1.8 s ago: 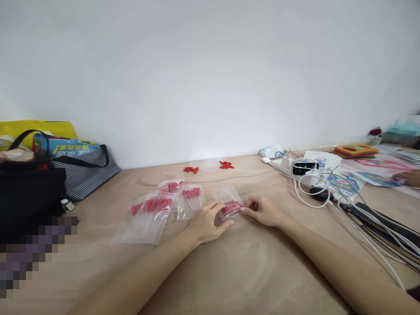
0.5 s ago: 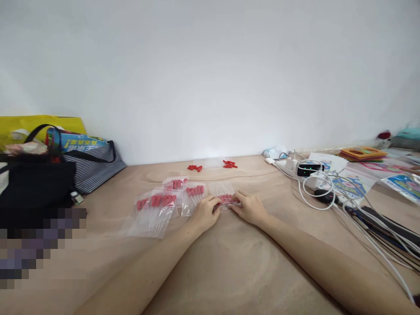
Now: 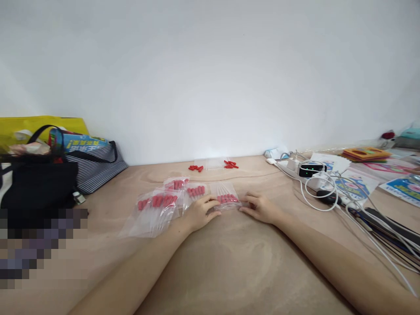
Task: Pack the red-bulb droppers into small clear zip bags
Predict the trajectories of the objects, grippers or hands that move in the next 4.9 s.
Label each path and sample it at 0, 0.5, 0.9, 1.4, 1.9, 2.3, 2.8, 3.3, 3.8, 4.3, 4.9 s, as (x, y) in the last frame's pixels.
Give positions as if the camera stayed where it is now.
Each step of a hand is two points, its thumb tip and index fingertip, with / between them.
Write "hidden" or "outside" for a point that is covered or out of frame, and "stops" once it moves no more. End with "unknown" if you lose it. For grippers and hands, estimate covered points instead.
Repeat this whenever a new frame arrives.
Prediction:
clear zip bag of red-bulb droppers: (225, 195) (224, 194) (227, 194) (227, 193) (225, 193) (226, 195) (228, 195) (228, 195) (249, 187) stops
clear zip bag of red-bulb droppers: (195, 194) (195, 194) (195, 194) (195, 194) (195, 194) (195, 194) (195, 194) (195, 194) (196, 199) (210, 178) (208, 199)
left hand: (220, 213)/(222, 207) (216, 205)/(218, 207) (214, 206)/(217, 208) (215, 206)/(217, 208) (218, 206)/(219, 207) (219, 207)/(221, 208) (216, 206)/(219, 209) (216, 203)/(217, 198) (190, 184)/(188, 184) (205, 164)/(205, 164) (207, 210)/(211, 210)
right hand: (240, 210)/(237, 204) (240, 203)/(240, 205) (242, 204)/(242, 206) (238, 205)/(240, 207) (224, 207)/(224, 207) (230, 206)/(231, 207) (246, 201)/(247, 203) (236, 203)/(234, 204) (252, 197)/(251, 195) (215, 192)/(219, 182) (228, 207)/(225, 207)

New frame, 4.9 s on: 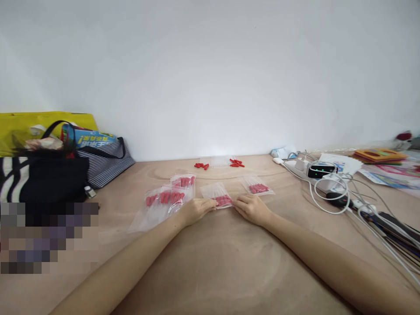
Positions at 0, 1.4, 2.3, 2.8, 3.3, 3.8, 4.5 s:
right hand: (234, 205)/(232, 205) (234, 205)/(232, 206) (238, 199)/(234, 200) (233, 202)/(231, 202) (229, 202)/(228, 203) (224, 201)/(225, 204) (235, 199)/(234, 202)

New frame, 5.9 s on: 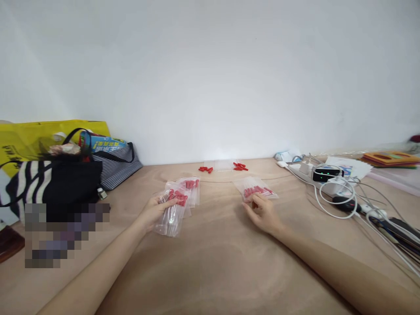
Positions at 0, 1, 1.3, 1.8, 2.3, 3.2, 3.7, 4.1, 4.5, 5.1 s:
clear zip bag of red-bulb droppers: (173, 213) (223, 197) (222, 196) (220, 196) (220, 195) (222, 194) (226, 194) (240, 190) stops
clear zip bag of red-bulb droppers: hidden (174, 203) (174, 203) (174, 203) (174, 203) (174, 203) (174, 203) (174, 203) (175, 204) (182, 196)
left hand: (182, 199)/(178, 196) (216, 208)/(220, 205) (215, 207)/(217, 211) (219, 208)/(221, 209) (227, 206)/(229, 207) (205, 207)/(208, 209) (195, 203)/(195, 200) (193, 202)/(193, 200) (187, 183)/(174, 182) (187, 178)/(181, 181)
right hand: (245, 207)/(244, 207) (233, 206)/(227, 202) (237, 204)/(236, 207) (236, 204)/(234, 206) (234, 204)/(233, 207) (242, 199)/(238, 201) (241, 196)/(242, 198) (257, 197)/(256, 197) (256, 199)/(250, 199) (248, 207)/(242, 209)

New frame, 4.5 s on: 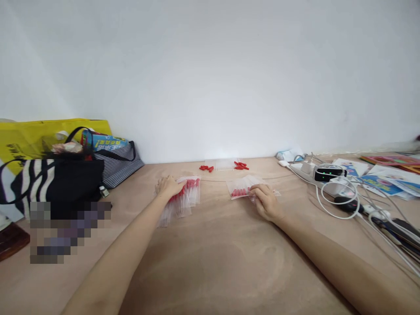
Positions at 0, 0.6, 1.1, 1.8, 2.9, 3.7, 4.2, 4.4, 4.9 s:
clear zip bag of red-bulb droppers: (175, 202) (182, 195) (212, 184) (220, 201) (218, 200) stops
left hand: (188, 181)/(175, 181) (187, 177)/(182, 179) (216, 181)/(217, 181) (214, 213)/(215, 211) (212, 214)/(211, 216) (211, 212)/(211, 214) (212, 211)/(213, 213) stops
right hand: (256, 198)/(250, 198) (248, 206)/(243, 208) (247, 205)/(242, 207) (235, 210)/(233, 213) (225, 211)/(225, 213) (221, 210)/(220, 210) (222, 209)/(221, 210) (219, 210)/(218, 211) (225, 207)/(225, 208)

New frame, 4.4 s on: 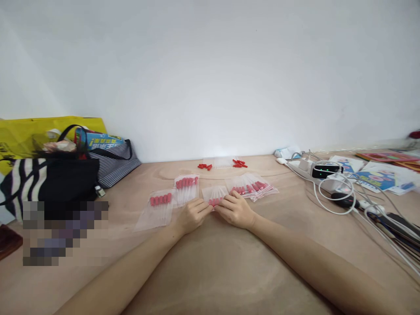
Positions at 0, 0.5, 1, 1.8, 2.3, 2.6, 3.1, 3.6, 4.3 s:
clear zip bag of red-bulb droppers: (215, 196) (216, 196) (216, 196) (219, 186) (220, 179) stops
clear zip bag of red-bulb droppers: (157, 210) (157, 210) (157, 210) (157, 210) (158, 208) (155, 211) (205, 178) (217, 200) (215, 204)
left hand: (210, 209)/(212, 212) (209, 208)/(214, 211) (210, 208)/(213, 208) (215, 189)/(215, 188) (164, 196)/(157, 194) (155, 189)/(149, 192) (201, 181)/(200, 182) (217, 212)/(219, 215) (205, 218)/(208, 220)
right hand: (218, 208)/(217, 209) (223, 205)/(224, 206) (230, 202)/(235, 204) (244, 212)/(250, 215) (243, 212)/(248, 215) (243, 210)/(248, 213) (224, 206)/(223, 195) (232, 209)/(228, 209) (233, 215)/(230, 219)

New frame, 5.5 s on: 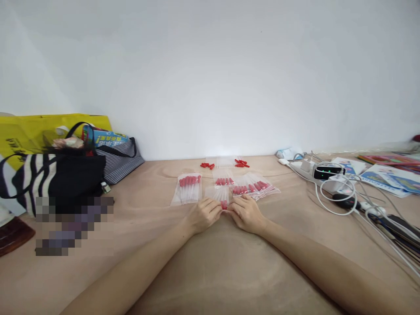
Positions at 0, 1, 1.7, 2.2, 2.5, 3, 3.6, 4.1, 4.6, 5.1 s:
clear zip bag of red-bulb droppers: (218, 199) (217, 197) (218, 196) (220, 195) (220, 195) (218, 196) (218, 198) (219, 198) (246, 187) (247, 185)
left hand: (223, 211)/(222, 213) (221, 211)/(224, 211) (211, 208)/(214, 209) (211, 207)/(216, 206) (213, 206)/(217, 207) (217, 208)/(220, 209) (214, 211)/(217, 214) (205, 203)/(210, 197) (200, 193)/(201, 187) (228, 188)/(226, 180)
right hand: (229, 209)/(231, 214) (227, 208)/(224, 209) (236, 202)/(231, 202) (238, 204)/(229, 204) (236, 202)/(230, 204) (224, 207)/(219, 208) (235, 202)/(235, 206) (234, 202)/(236, 206) (259, 182)/(261, 185) (261, 182)/(259, 186)

